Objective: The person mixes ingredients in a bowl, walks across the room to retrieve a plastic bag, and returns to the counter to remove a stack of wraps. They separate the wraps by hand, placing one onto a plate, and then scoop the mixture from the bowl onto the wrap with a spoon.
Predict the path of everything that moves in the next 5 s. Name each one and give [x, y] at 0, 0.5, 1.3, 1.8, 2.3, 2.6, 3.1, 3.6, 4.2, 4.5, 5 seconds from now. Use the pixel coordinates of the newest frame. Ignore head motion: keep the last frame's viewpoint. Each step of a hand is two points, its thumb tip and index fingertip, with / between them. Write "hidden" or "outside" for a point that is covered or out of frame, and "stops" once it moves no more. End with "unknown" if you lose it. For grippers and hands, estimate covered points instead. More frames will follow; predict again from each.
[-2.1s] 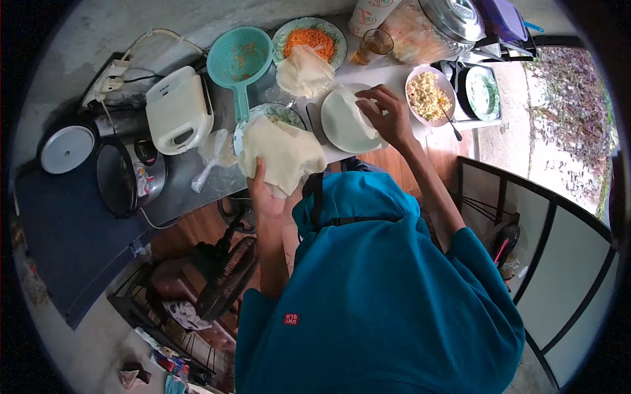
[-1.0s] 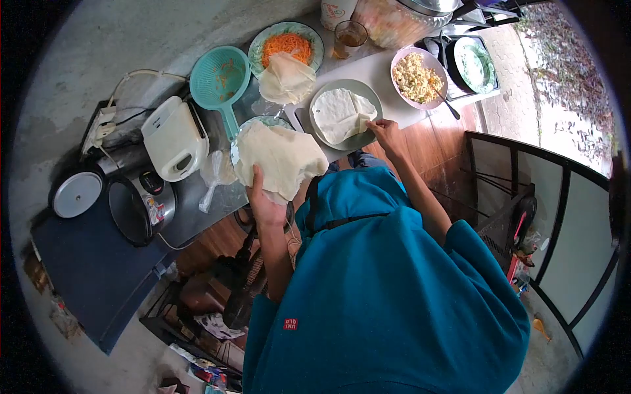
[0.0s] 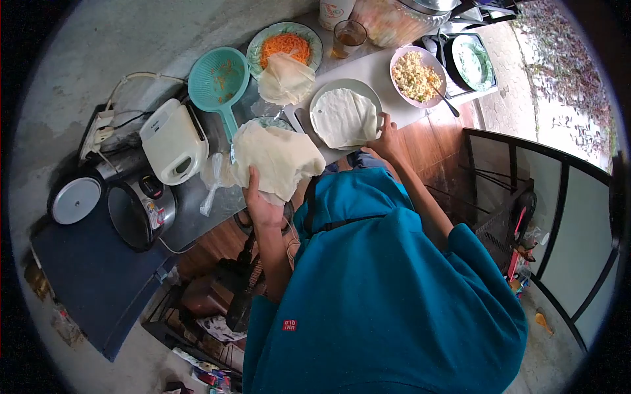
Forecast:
single round white wrap: [344, 117] [343, 116] [343, 109] [336, 112] [336, 112] [336, 112] [336, 112] [342, 106] [367, 113] [375, 112] [369, 110]
stack of white wraps: [276, 160] [274, 160] [287, 142] [291, 136] [294, 92] [288, 79] stops
left hand: [252, 168]/[252, 151] [250, 170]/[248, 153] [264, 149]/[263, 132] [270, 140]/[272, 125] [269, 102]/[272, 93] [268, 89]/[265, 84] [269, 91]/[257, 90] [324, 127]/[307, 113] [343, 134]/[316, 131] [370, 135]/[360, 123] [370, 139]/[368, 132]
right hand: [366, 139]/[381, 115] [352, 96]/[356, 89] [357, 139]/[359, 131] [349, 134]/[348, 132] [313, 75]/[309, 73] [300, 62]/[301, 52] [296, 64]/[302, 50] [354, 100]/[357, 89] [376, 115]/[383, 100] [382, 120]/[386, 110] [376, 113]/[378, 105]

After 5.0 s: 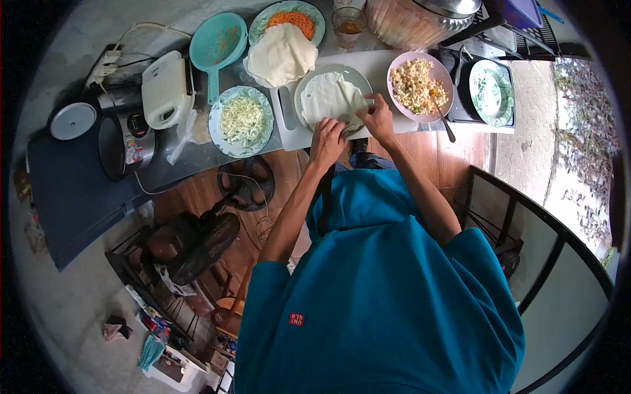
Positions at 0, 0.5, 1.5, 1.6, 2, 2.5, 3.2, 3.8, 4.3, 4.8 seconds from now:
single round white wrap: [332, 99] [329, 100] [319, 98] [319, 99] [316, 88] [332, 118] [336, 112] [340, 106] [337, 102] [339, 100]
left hand: [344, 135]/[343, 128] [341, 131]/[342, 129] [315, 105]/[312, 96] [314, 100]/[311, 96] [307, 102]/[305, 97] [326, 136]/[322, 126] [306, 118]/[291, 113] [335, 125]/[323, 104] [325, 121]/[315, 100] [337, 116]/[321, 94]
right hand: [359, 111]/[365, 103] [363, 104]/[362, 90] [336, 99]/[328, 87] [338, 94]/[331, 82] [346, 95]/[344, 89] [364, 118]/[360, 111] [350, 99]/[347, 82] [343, 85]/[347, 76] [349, 80]/[354, 73] [350, 75]/[354, 62]

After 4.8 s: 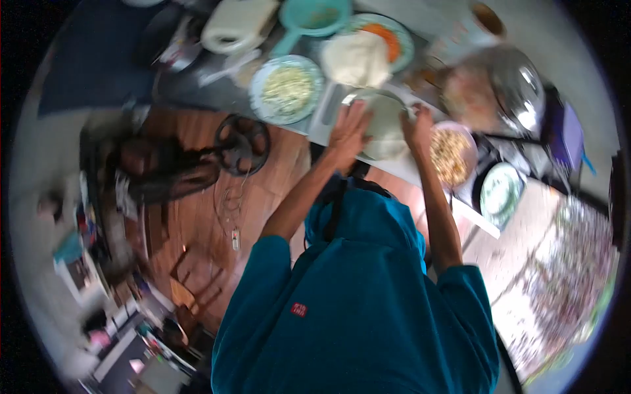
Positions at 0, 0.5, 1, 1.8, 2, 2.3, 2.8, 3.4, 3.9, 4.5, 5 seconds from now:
left hand: [371, 137]/[371, 112] [213, 178]/[190, 185] [140, 190]/[134, 209] [130, 196]/[128, 199] [130, 199]/[128, 201] [148, 219]/[151, 221] [244, 205]/[242, 204] [355, 138]/[358, 124] [360, 143]/[375, 113] [359, 141]/[371, 111] [366, 161]/[368, 154]
right hand: [403, 113]/[413, 105] [311, 140]/[315, 141] [186, 182]/[177, 164] [193, 222]/[181, 201] [192, 225]/[181, 204] [188, 218]/[178, 200] [231, 165]/[231, 152] [406, 143]/[410, 134] [373, 140]/[384, 121] [369, 139]/[384, 118] [449, 179]/[460, 175]

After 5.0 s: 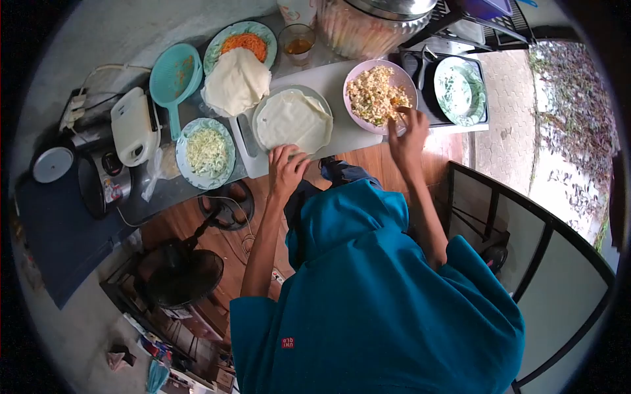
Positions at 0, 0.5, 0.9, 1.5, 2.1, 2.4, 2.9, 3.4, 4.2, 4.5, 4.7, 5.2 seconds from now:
metal spoon: [402, 118] [405, 117] [405, 124] [409, 123] [405, 113] [367, 117] [305, 126] [303, 137] [311, 129] [312, 127] [313, 126] [320, 122]
left hand: [306, 162]/[304, 155] [304, 161]/[304, 150] [316, 145]/[315, 132] [277, 140]/[261, 129] [273, 139]/[253, 134] [273, 139]/[256, 141] [270, 140]/[254, 145] [267, 141]/[262, 150] [264, 141]/[254, 142] [265, 135]/[256, 134] [263, 133]/[257, 133] [268, 127]/[259, 126]
right hand: [389, 123]/[398, 111] [412, 125]/[412, 127] [413, 126]/[408, 129] [429, 128]/[425, 127] [428, 127]/[426, 128] [391, 131]/[390, 131] [334, 136]/[330, 131] [335, 147]/[330, 141] [337, 141]/[336, 139] [340, 139]/[338, 137] [340, 140]/[339, 139] [345, 138]/[346, 136]

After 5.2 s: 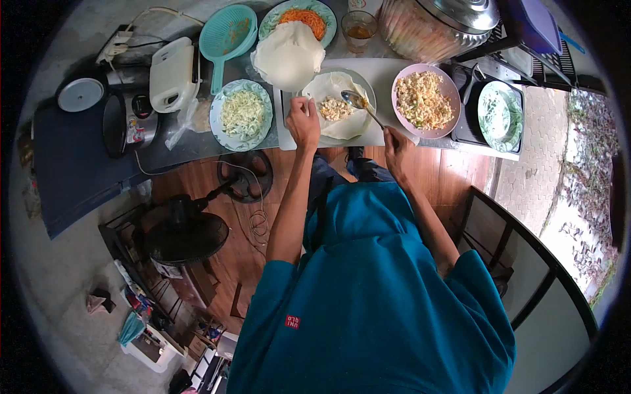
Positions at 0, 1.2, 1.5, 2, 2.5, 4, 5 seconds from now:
metal spoon: [366, 109] [349, 109] [352, 114] [352, 102] [370, 112] [433, 133] [427, 132]
left hand: [312, 102]/[303, 99] [313, 113]/[299, 95] [312, 113]/[296, 97] [318, 117]/[299, 100] [315, 112]/[298, 97] [313, 114]/[308, 117] [312, 111]/[308, 111]
right hand: [386, 131]/[386, 130] [374, 130]/[372, 128] [372, 132]/[371, 133] [374, 130]/[371, 122] [393, 140]/[391, 134] [450, 146]/[445, 143] [437, 149]/[430, 150]

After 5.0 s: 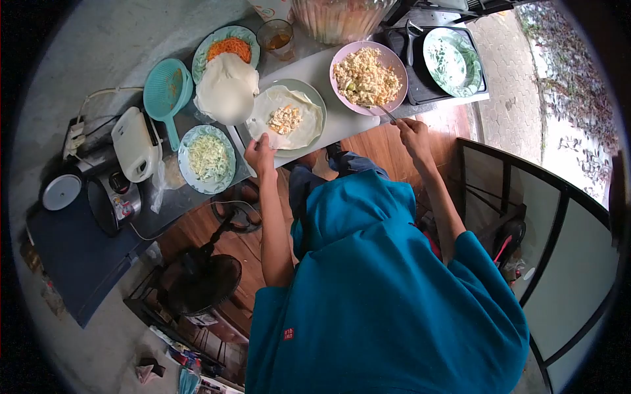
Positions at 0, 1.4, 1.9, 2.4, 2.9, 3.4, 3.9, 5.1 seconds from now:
metal spoon: [383, 108] [297, 115] [300, 114] [295, 116] [300, 115] [300, 113] [300, 104] [304, 110]
right hand: [398, 121]/[392, 124] [325, 131]/[319, 122] [327, 129]/[319, 119] [323, 130]/[316, 123] [329, 131]/[324, 124] [328, 132]/[322, 124] [326, 122]/[320, 112] [334, 129]/[325, 120]

